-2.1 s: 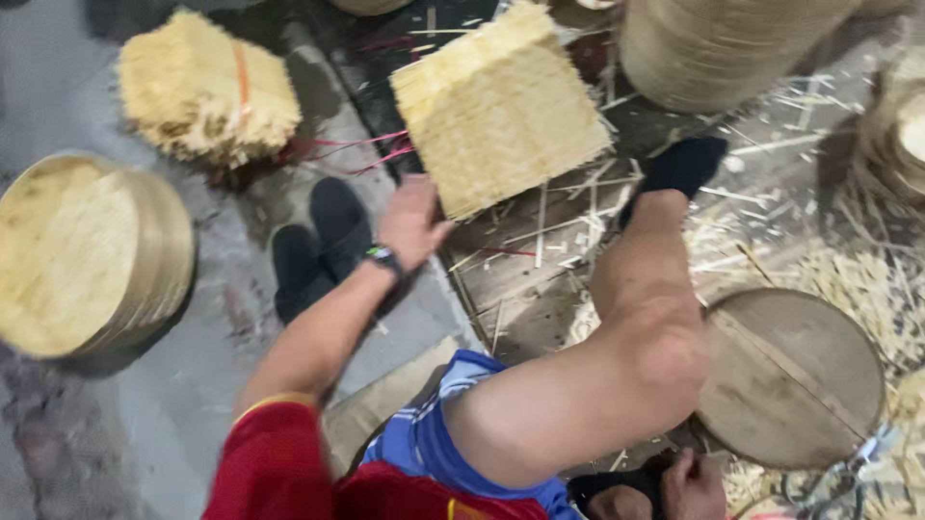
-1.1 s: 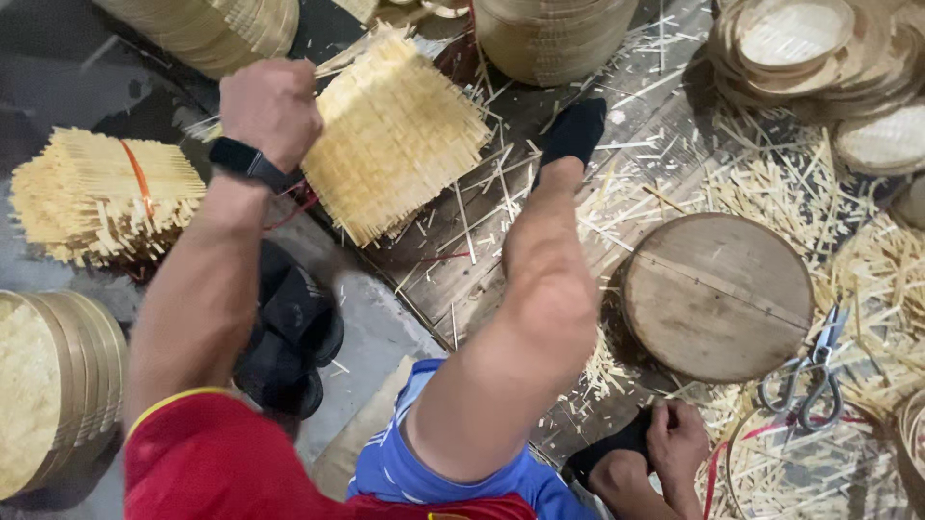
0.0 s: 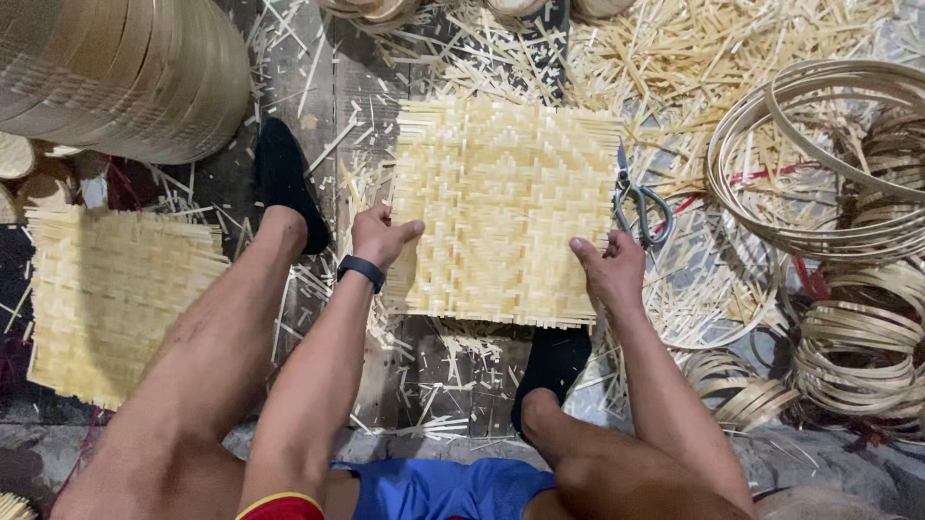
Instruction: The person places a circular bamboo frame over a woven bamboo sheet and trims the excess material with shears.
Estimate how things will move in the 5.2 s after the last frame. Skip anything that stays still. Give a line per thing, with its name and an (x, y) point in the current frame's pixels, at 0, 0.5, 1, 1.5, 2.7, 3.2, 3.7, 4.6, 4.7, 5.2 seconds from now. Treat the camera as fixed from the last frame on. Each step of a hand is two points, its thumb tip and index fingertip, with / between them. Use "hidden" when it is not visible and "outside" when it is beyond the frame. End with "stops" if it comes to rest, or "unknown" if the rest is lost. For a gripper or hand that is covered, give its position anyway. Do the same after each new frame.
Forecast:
square woven bamboo sheet: (503, 211) (524, 206) (505, 204) (505, 224) (495, 224) stops
circular bamboo hoop: (697, 283) (697, 283) (697, 283) (697, 283) (685, 158) (561, 140) (536, 208) (489, 220) stops
left hand: (419, 229)/(405, 224) (445, 254)/(447, 251) (421, 226)/(410, 216) (430, 236)/(412, 233) (482, 174)/(530, 199) (374, 198)/(396, 230) (377, 184)/(384, 213) (395, 228)/(388, 221) (397, 233)/(387, 223) (403, 232)/(394, 221)
right hand: (574, 242)/(599, 236) (498, 268)/(510, 223) (497, 267)/(507, 224) (636, 271)/(650, 257) outside (813, 173)/(718, 192) (713, 189)/(698, 241) (575, 229)/(583, 222) stops

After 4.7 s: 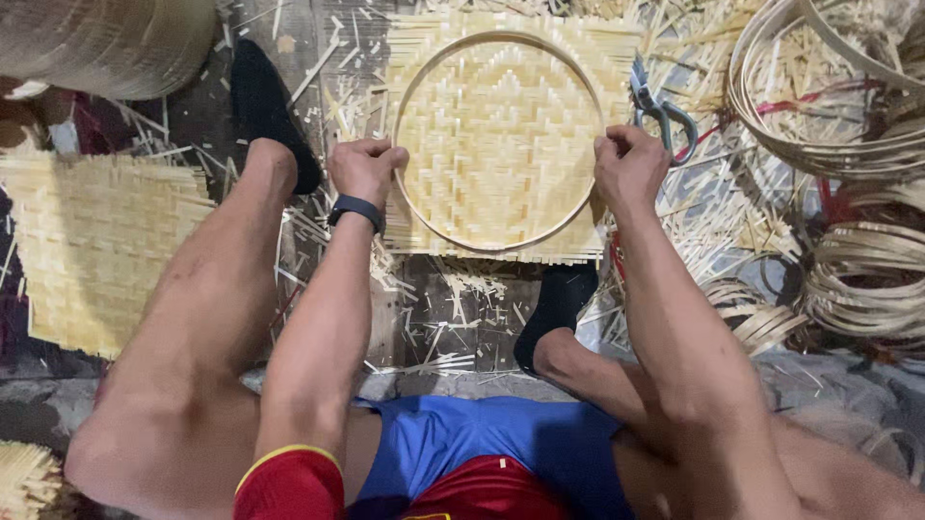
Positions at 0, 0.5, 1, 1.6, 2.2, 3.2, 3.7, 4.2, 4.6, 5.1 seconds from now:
square woven bamboo sheet: (503, 140) (503, 140) (503, 140) (503, 140) (524, 131) (517, 130) (513, 150) (524, 145) (523, 162) (534, 159)
circular bamboo hoop: (499, 142) (502, 137) (501, 137) (502, 145) (523, 144) (515, 135) (512, 152) (528, 144) (522, 162) (534, 161)
left hand: (401, 154)/(389, 143) (407, 153)/(396, 141) (407, 152)/(397, 144) (405, 156)/(395, 155) (524, 54)/(519, 36) (530, 21)/(506, 46) (507, 40)/(486, 64) (447, 52)/(441, 95) (444, 53)/(439, 90) (369, 97)/(365, 112)
right hand: (604, 139)/(610, 134) (605, 138)/(611, 136) (603, 140)/(609, 136) (603, 146)/(609, 142) (464, 226)/(462, 180) (585, 55)/(589, 79) (567, 65)/(596, 40) outside/(520, 19) (525, 36)/outside (785, 195)/(800, 191)

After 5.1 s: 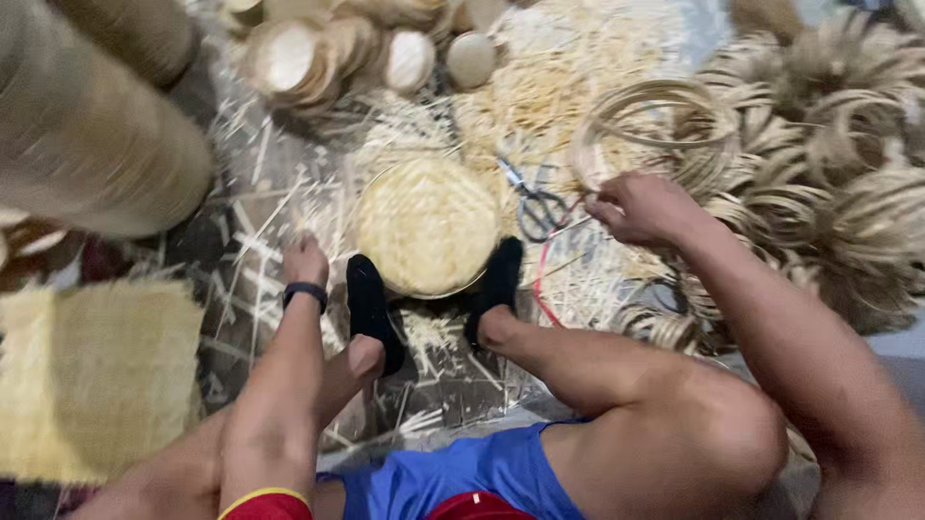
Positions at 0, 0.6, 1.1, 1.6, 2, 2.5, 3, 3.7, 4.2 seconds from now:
square woven bamboo sheet: (426, 227) (421, 241) (424, 226) (416, 232) (424, 239) (412, 245) (411, 251) (423, 249) (425, 245)
circular bamboo hoop: (426, 228) (421, 243) (424, 226) (416, 232) (424, 240) (412, 245) (411, 252) (423, 250) (425, 245)
round wooden mold: hidden hidden (426, 238) (418, 246) (423, 254) (411, 263) (412, 267) (419, 264) (421, 259)
metal shears: (530, 199) (530, 199) (530, 199) (530, 199) (530, 199) (506, 218) (522, 254) (489, 239) (478, 229)
left hand: (306, 225)/(304, 240) (327, 238)/(344, 248) (326, 226)/(338, 226) (403, 263)/(351, 252) (399, 269)/(364, 234) (458, 246)/(402, 212) (466, 257)/(416, 218) (461, 282)/(436, 227) (452, 294)/(452, 233)
right hand: (587, 210)/(602, 211) (495, 218)/(480, 237) (509, 205)/(494, 216) (418, 228)/(406, 186) (437, 250)/(434, 210) (518, 247)/(528, 224) (522, 266)/(531, 246) (495, 252)/(514, 240) (487, 243)/(509, 228)

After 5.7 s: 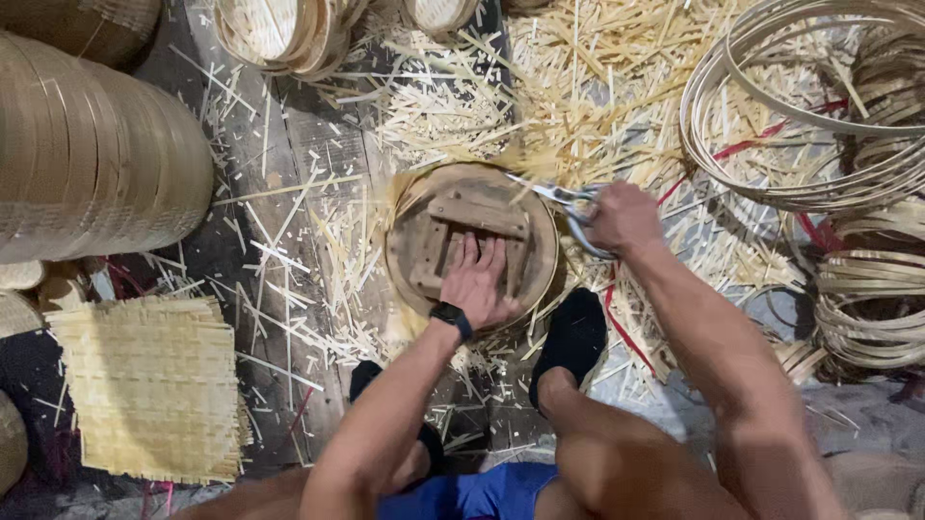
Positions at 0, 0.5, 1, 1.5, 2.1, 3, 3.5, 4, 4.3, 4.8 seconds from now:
metal shears: (567, 201) (575, 204) (570, 206) (575, 208) (578, 213) (585, 210) (589, 213) (590, 212) (559, 201) (554, 199)
left hand: (518, 306)/(497, 236) (488, 317)/(496, 253) (525, 258)/(466, 203) (513, 287)/(485, 213) (502, 307)/(510, 236) (525, 283)/(482, 232) (510, 306)/(489, 239) (485, 317)/(497, 252) (473, 327)/(498, 257) (459, 330)/(497, 268)
right hand: (582, 220)/(610, 225) (596, 216)/(616, 220) (588, 225)/(605, 222) (598, 223)/(612, 224) (590, 229)/(611, 206) (593, 233)/(627, 213) (602, 229)/(622, 212) (599, 227)/(622, 207) (582, 221)/(602, 212) (570, 218)/(587, 206)

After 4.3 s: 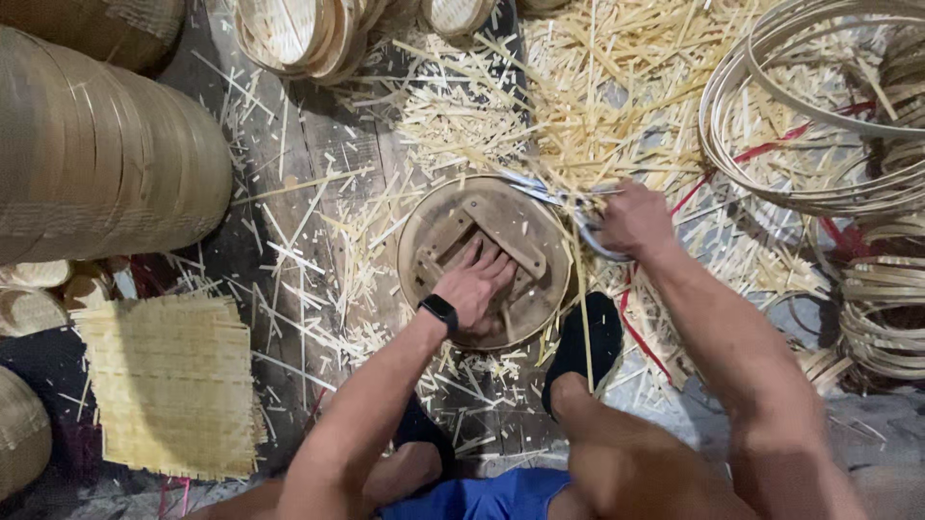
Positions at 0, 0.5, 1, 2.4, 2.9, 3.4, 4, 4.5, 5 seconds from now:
square woven bamboo sheet: (484, 261) (481, 265) (491, 264) (473, 265) (468, 246) (472, 242) (490, 208) (351, 148) (444, 239)
circular bamboo hoop: (484, 261) (481, 265) (491, 264) (473, 265) (468, 246) (472, 242) (493, 211) (351, 148) (444, 239)
round wooden mold: (484, 261) (480, 265) (492, 268) (473, 265) (469, 245) (473, 241) (511, 246) (503, 240) hidden
metal shears: (572, 202) (568, 200) (638, 206) stops
left hand: (486, 328)/(512, 258) (473, 331)/(511, 269) (524, 188)/(515, 182) (395, 261)/(385, 269) (414, 297)/(408, 303) (451, 315)/(443, 306) (433, 280)/(420, 236) (235, 170)/(254, 178) (352, 194)/(346, 175)
right hand: (597, 222)/(617, 212) (584, 219)/(601, 206) (619, 248)/(637, 236) (547, 285)/(551, 281) (550, 274)/(558, 263) (550, 276)/(567, 267) (585, 215)/(529, 203) (575, 237)/(532, 230) (565, 300)/(559, 304)

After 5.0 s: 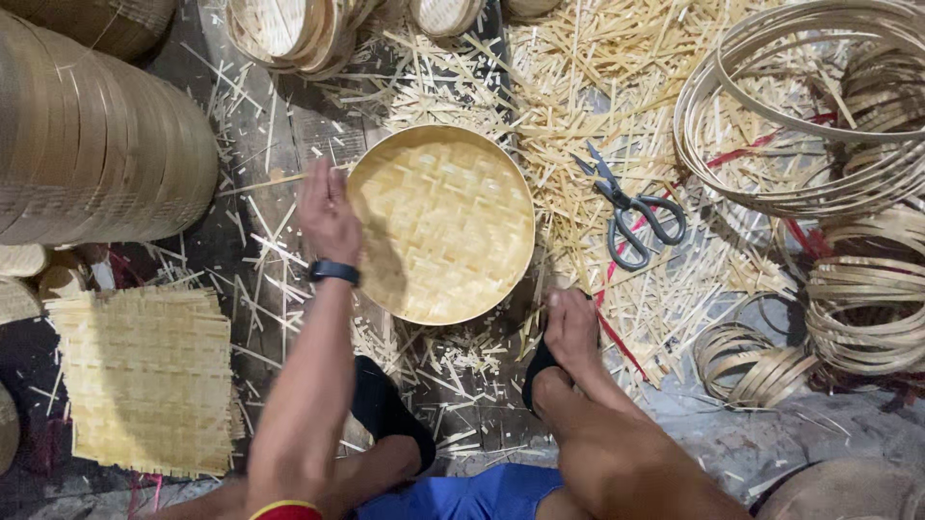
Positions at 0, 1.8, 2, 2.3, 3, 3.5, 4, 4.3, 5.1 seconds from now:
square woven bamboo sheet: (438, 224) outside outside outside outside outside hidden hidden hidden
circular bamboo hoop: (438, 224) outside outside outside outside outside hidden hidden hidden
square woven bamboo sheet: (144, 381) (144, 381) (144, 381) (144, 381) (144, 381) outside (453, 205) (476, 202) (468, 196)
left hand: (349, 180)/(344, 161) outside outside outside (286, 363)/(254, 362) outside (434, 313)/(430, 288) (408, 246)/(372, 237) (414, 254)/(408, 252)

